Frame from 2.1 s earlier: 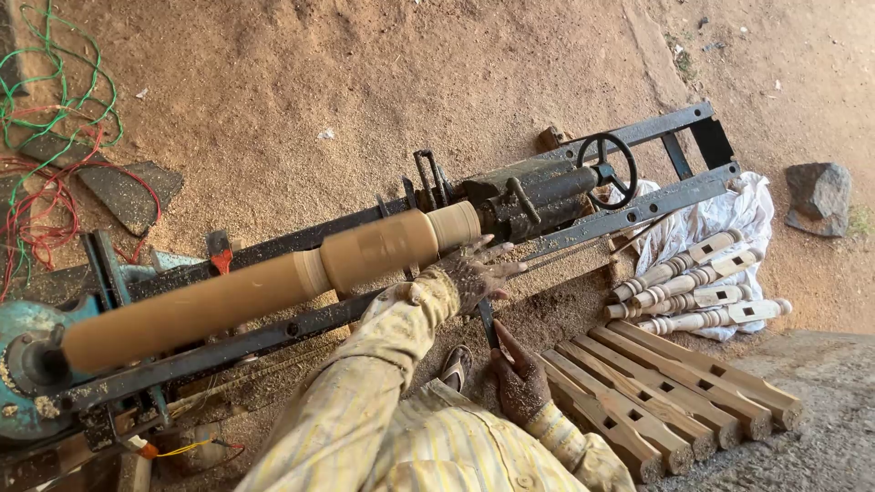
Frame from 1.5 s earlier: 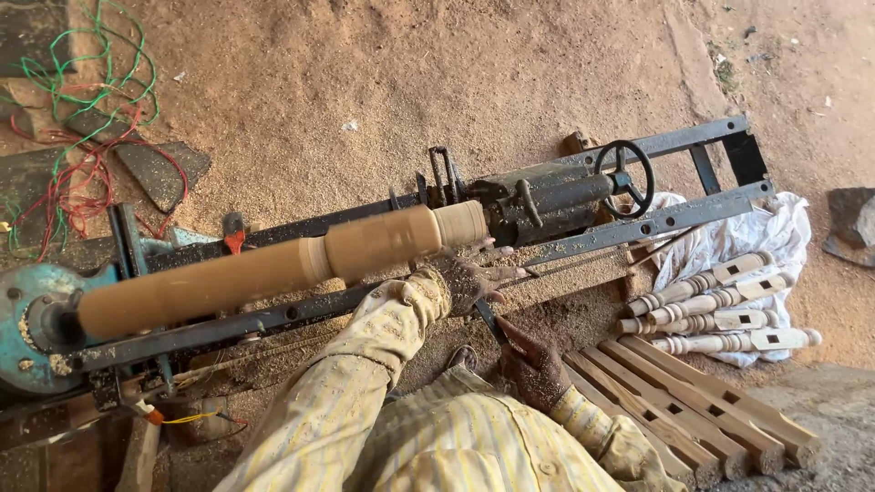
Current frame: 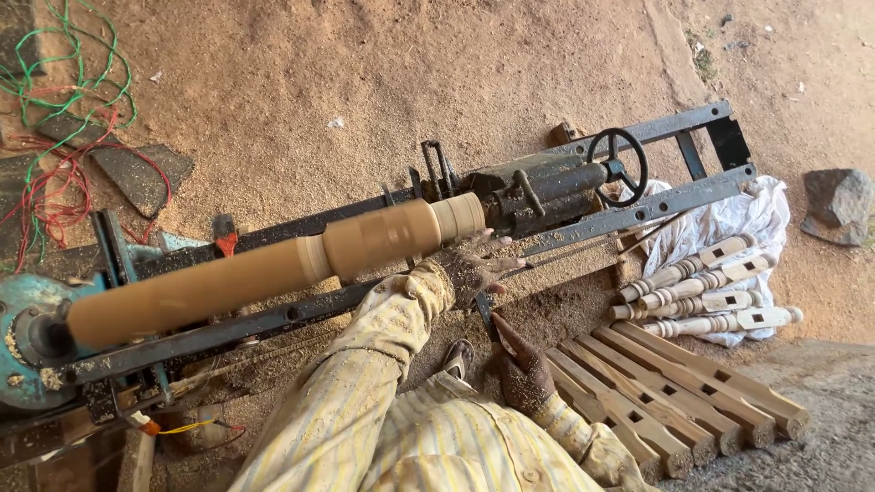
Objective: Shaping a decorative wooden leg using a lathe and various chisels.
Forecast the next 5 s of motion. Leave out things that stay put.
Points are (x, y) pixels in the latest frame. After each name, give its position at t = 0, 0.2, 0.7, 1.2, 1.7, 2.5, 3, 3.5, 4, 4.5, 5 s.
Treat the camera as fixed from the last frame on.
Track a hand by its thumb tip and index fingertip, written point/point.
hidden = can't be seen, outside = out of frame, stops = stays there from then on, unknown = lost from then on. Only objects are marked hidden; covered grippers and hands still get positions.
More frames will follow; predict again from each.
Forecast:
flat steel turning chisel: (485, 312) (483, 310) (491, 310) (504, 305) (499, 305) (498, 303) stops
left hand: (509, 305)/(527, 261) (511, 301)/(530, 258) (522, 291)/(535, 259) (515, 293)/(535, 259) (516, 293)/(533, 264) (519, 294)/(537, 264) (515, 288)/(530, 262) (509, 292)/(525, 262) (502, 293)/(525, 263) (501, 287)/(523, 268) (517, 282)/(531, 264)
right hand: (495, 348)/(492, 317) (490, 344)/(489, 315) (493, 345)/(500, 312) (521, 342)/(514, 311) (518, 344)/(513, 314) (510, 338)/(508, 307) (528, 335)/(520, 301) (519, 333)/(513, 304) (520, 334)/(511, 305) (519, 330)/(510, 302) (518, 325)/(512, 296)

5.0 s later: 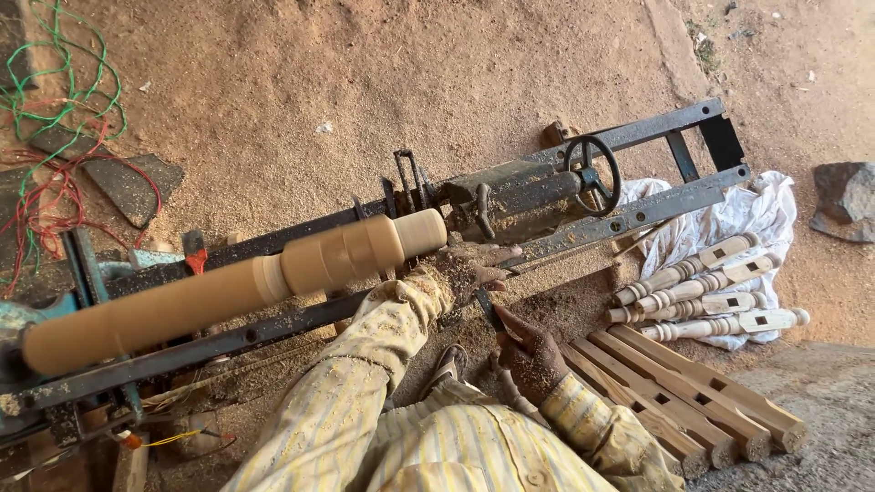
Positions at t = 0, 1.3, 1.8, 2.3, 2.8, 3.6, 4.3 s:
flat steel turning chisel: (485, 306) (492, 305) (491, 308) (493, 310) (491, 312) (498, 300) (465, 336)
left hand: (506, 289)/(520, 271) (505, 290)/(514, 253) (508, 292)/(523, 266) (510, 290)/(520, 256) (506, 299)/(520, 273) (510, 335)/(508, 330) (483, 324)/(477, 277)
right hand: (499, 338)/(493, 308) (520, 338)/(505, 308) (514, 351)/(504, 318) (509, 349)/(503, 315) (505, 353)/(498, 320) (520, 352)/(512, 344) (471, 378)/(473, 338)

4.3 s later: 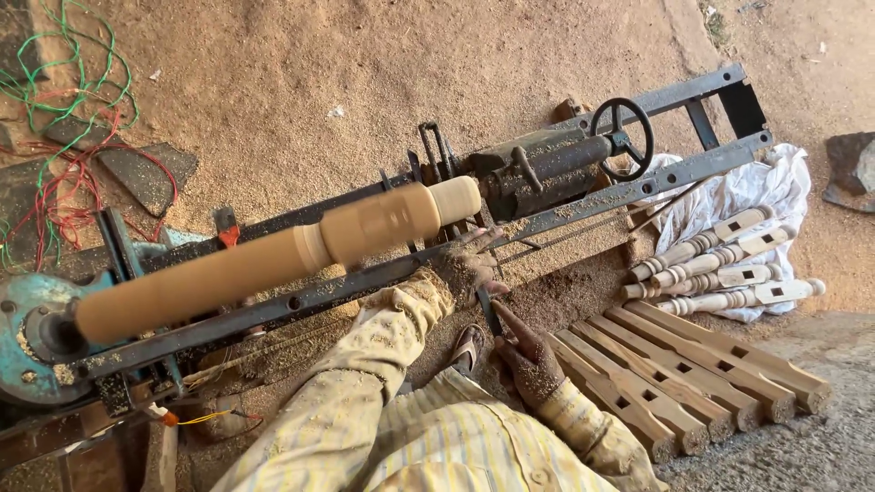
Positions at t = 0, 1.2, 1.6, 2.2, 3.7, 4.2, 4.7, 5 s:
flat steel turning chisel: (487, 306) (490, 295) (490, 293) (492, 293) (356, 304) (339, 265) stops
long dark steel turning gouge: hidden hidden hidden hidden hidden hidden (495, 241) (517, 289)
left hand: (503, 297)/(495, 251) (475, 318)/(466, 272) (496, 300)/(485, 255) (501, 294)/(488, 253) (319, 465)/(305, 450) unknown
right hand: (498, 343)/(497, 306) (499, 332)/(495, 300) (501, 332)/(497, 299) (503, 330)/(498, 296) (368, 307)/(365, 293) (465, 319)/(461, 305) (492, 259)/(490, 252) (533, 335)/(529, 340)

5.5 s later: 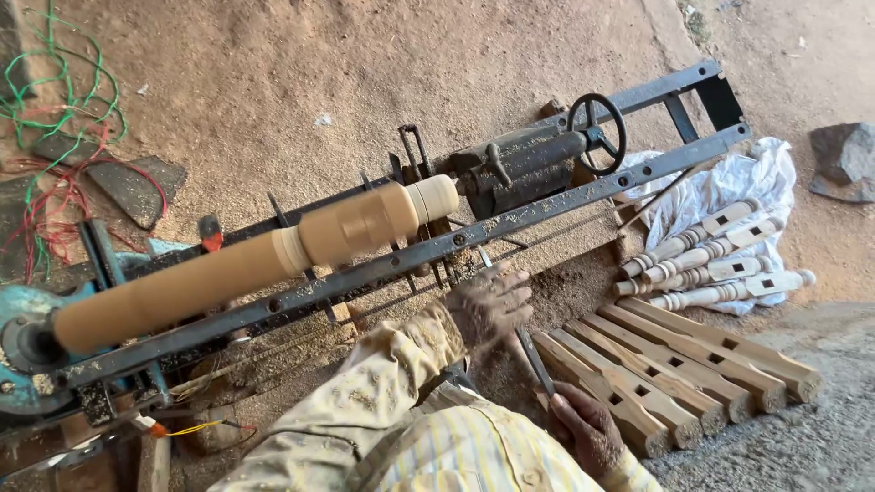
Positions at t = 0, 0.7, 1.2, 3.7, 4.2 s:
flat steel turning chisel: (313, 277) (313, 277) (313, 277) (382, 257) (389, 250)
long dark steel turning gouge: (522, 335) (480, 319) (477, 312) hidden (500, 306)
left hand: (509, 336)/(529, 308) (489, 305)/(485, 277) (473, 311)/(496, 293) (398, 283)/(403, 287) (468, 362)/(452, 329)
right hand: (559, 401)/(542, 390) (500, 363)/(492, 349) (494, 358)/(486, 323) unknown

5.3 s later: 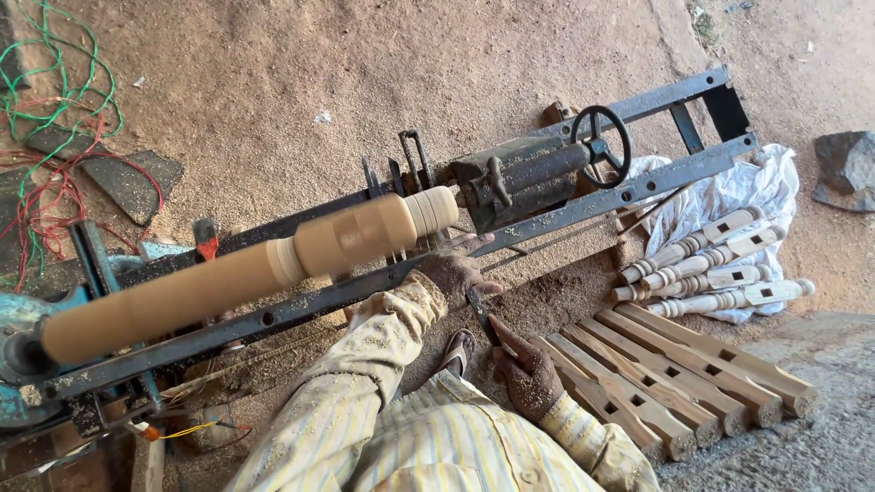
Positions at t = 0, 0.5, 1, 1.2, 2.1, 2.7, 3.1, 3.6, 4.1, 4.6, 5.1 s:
right hand: (496, 354)/(491, 320) (503, 359)/(495, 323) (502, 356)/(501, 324) (504, 354)/(501, 320) (513, 348)/(503, 316) (511, 356)/(499, 325) (496, 354)/(491, 323) (487, 364)/(488, 329) (490, 358)/(489, 326) (509, 350)/(497, 318) (517, 346)/(506, 316)

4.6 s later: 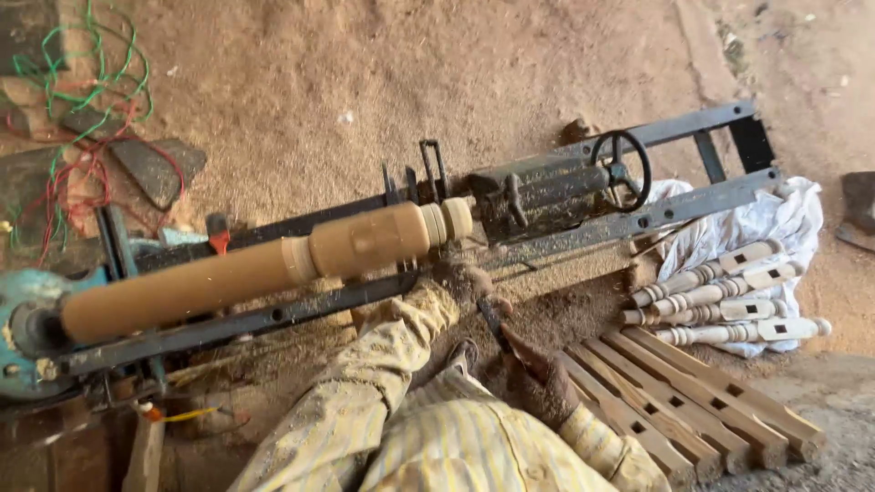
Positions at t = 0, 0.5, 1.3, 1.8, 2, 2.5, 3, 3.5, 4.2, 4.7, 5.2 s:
right hand: (509, 365)/(499, 332) (517, 361)/(509, 330) (504, 358)/(498, 326) (491, 362)/(489, 329) (484, 363)/(487, 329) (497, 364)/(494, 330) (504, 366)/(497, 330) (507, 358)/(498, 326) (506, 358)/(497, 324) (506, 360)/(501, 327) (514, 361)/(502, 325)

